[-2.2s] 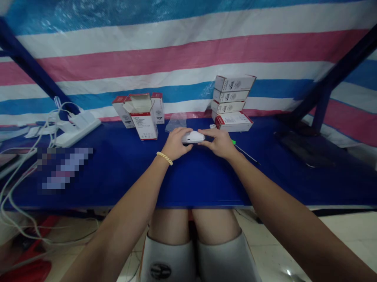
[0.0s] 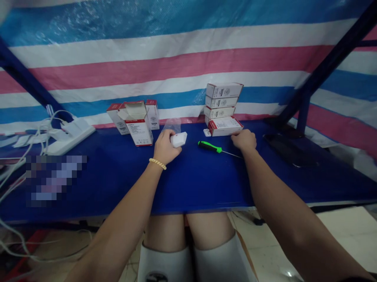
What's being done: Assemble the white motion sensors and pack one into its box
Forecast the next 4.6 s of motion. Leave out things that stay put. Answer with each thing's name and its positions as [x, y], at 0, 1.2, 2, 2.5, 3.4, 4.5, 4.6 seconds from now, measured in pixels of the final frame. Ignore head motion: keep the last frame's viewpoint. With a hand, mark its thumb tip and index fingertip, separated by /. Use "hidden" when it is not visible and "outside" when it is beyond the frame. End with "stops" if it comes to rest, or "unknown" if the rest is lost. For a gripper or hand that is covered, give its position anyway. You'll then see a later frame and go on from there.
white motion sensor: [178, 139] [181, 143] [184, 145] stops
left hand: [176, 147]/[175, 136] [179, 151]/[182, 137] [188, 154]/[185, 139] stops

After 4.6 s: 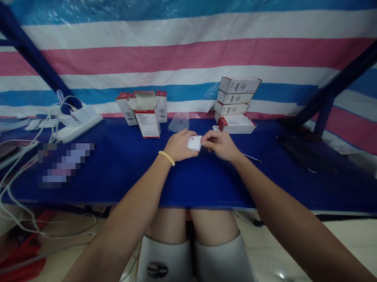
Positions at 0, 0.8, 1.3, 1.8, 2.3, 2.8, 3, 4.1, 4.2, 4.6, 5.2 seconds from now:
tiny screw: [201, 141] [201, 139] [201, 139] [201, 139] [200, 139] [201, 139] [201, 140] [202, 149] stops
left hand: [196, 151]/[197, 136] [197, 149]/[195, 135] [197, 150]/[196, 135] [198, 150]/[196, 135] [200, 151]/[196, 134] [202, 151]/[196, 134] [202, 152]/[196, 134] [202, 158]/[201, 140] [202, 158]/[201, 140] [201, 158]/[201, 140] [200, 158]/[201, 143]

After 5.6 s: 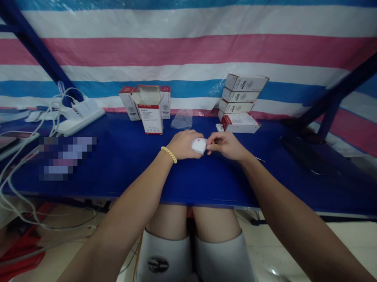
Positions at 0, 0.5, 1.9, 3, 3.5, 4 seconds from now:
white motion sensor: [199, 145] [199, 143] [198, 136] [195, 138] stops
green and black screwdriver: [242, 153] [242, 153] [232, 146] [238, 126] [237, 127] [232, 125]
tiny screw: [206, 149] [207, 146] hidden [205, 135] [205, 135] hidden
left hand: [201, 155]/[203, 141] [201, 151]/[201, 138] [203, 142]/[200, 126] [198, 142]/[201, 133] [199, 143]/[202, 133] [197, 139]/[200, 129]
right hand: [204, 148]/[208, 146] [206, 145]/[208, 143] [217, 141]/[225, 137] [251, 112]/[258, 109] [247, 115]/[258, 113] [245, 115]/[259, 115]

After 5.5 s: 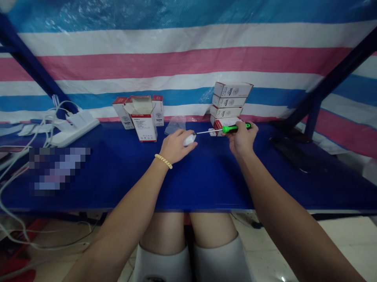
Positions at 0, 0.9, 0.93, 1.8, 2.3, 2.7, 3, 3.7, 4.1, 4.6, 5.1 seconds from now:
left hand: [195, 142]/[193, 132] [195, 133]/[194, 133] [194, 133]/[194, 133] [195, 137]/[194, 136] [194, 143]/[191, 136] [195, 143]/[191, 138] [194, 143]/[191, 139] [192, 143]/[189, 137] [194, 141]/[188, 137] [193, 138]/[190, 138] [193, 140]/[191, 141]
right hand: [235, 120]/[247, 121] [238, 117]/[246, 119] [238, 117]/[246, 119] [245, 116]/[259, 115] [244, 116]/[256, 116] [241, 116]/[254, 115] [240, 116]/[253, 116] [237, 115]/[250, 115] [241, 114]/[253, 115] stops

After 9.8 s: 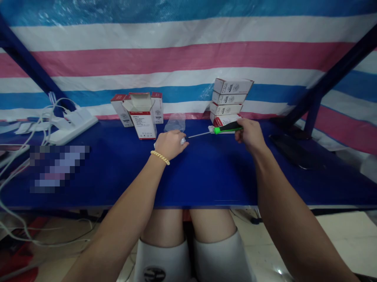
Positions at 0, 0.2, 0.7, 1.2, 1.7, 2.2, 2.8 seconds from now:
white motion sensor: [181, 141] [180, 142] [179, 142] [178, 143] [177, 143] [169, 144] [164, 146]
green and black screwdriver: [217, 131] [217, 135] [214, 136] [213, 136] [213, 136] [212, 138] [219, 132]
right hand: [236, 115]/[234, 126] [232, 118]/[230, 129] [231, 119]/[228, 133] [229, 120]/[228, 135] [228, 122]/[229, 136] [224, 126]/[228, 137] [228, 132]/[230, 133]

